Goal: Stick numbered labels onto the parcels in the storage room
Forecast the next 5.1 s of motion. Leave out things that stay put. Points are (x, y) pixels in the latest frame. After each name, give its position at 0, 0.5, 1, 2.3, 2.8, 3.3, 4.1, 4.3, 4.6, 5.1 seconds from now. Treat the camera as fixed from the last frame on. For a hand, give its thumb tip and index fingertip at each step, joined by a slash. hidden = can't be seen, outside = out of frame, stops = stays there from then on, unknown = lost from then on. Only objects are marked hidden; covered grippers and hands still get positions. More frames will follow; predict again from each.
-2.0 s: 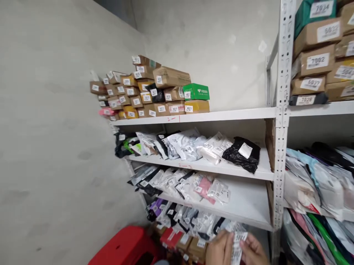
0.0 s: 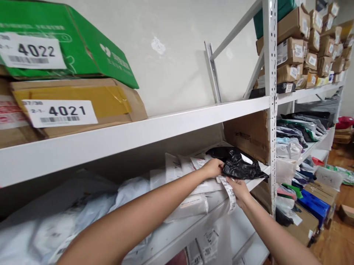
strip of numbered labels: (229, 192) (240, 195) (233, 193) (263, 176) (252, 184) outside hidden hidden hidden outside
black plastic parcel: (237, 163) (236, 166) (241, 164) (234, 172) (226, 157) (226, 157) (226, 157) (226, 157) hidden hidden
white 5002 sticker: hidden (239, 178) (231, 174) (229, 176) (228, 166) (228, 166) hidden hidden hidden hidden
white 5001 sticker: hidden (240, 192) (230, 189) (250, 154) (237, 152) (304, 197) hidden outside outside outside
white 5002 sticker: hidden (243, 203) (235, 203) hidden hidden hidden hidden hidden hidden outside
left hand: (220, 174)/(222, 173) (223, 178)/(225, 185) (232, 175)/(225, 179) (225, 174)/(226, 164) (221, 171)/(220, 162) outside unknown
right hand: (224, 177)/(225, 181) (240, 181)/(234, 186) (234, 178)/(234, 191) (250, 156)/(250, 158) (238, 154)/(239, 155) outside unknown

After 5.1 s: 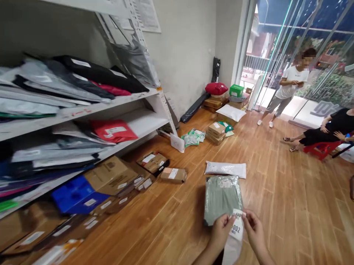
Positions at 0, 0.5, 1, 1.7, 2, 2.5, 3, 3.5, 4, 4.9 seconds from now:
strip of numbered labels: (235, 234) (259, 158) (270, 149) (265, 186) (255, 190) (244, 196) (245, 198) (248, 199) (248, 199) (245, 186)
white 5001 sticker: (188, 224) (257, 151) (265, 145) (260, 183) (250, 188) (242, 193) (242, 195) (238, 183) hidden hidden
white 5002 sticker: (236, 230) (259, 157) (270, 149) (266, 187) (254, 191) (245, 196) (246, 196) hidden hidden (242, 180)
left hand: (236, 216)/(230, 226) (255, 151)/(254, 155) (267, 145)/(264, 149) (260, 184)/(264, 191) (250, 188)/(253, 192) (242, 196)/(241, 197) (244, 199)/(243, 199) (251, 201)/(251, 203) (251, 201)/(251, 203) (240, 182)/(241, 185)
right hand: (242, 215)/(240, 213) (260, 147)/(256, 150) (266, 141)/(262, 144) (261, 180)/(261, 184) (250, 184)/(250, 188) (242, 192)/(241, 193) (242, 193)/(241, 195) (239, 181)/(236, 179) (236, 184)/(236, 183) (242, 180)/(237, 178)

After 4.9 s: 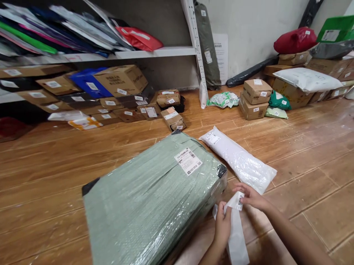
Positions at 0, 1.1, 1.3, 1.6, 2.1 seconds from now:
white 5002 sticker: (239, 200) (231, 204) (232, 207) (239, 207) (259, 162)
left hand: (230, 203)/(229, 210) (231, 201)/(233, 210) (229, 203)/(234, 212) (234, 205)/(230, 219) (231, 213)/(230, 228)
right hand: (237, 202)/(232, 188) (231, 203)/(234, 202) (230, 205)/(235, 206) (235, 207)/(239, 216) (248, 179)/(258, 162)

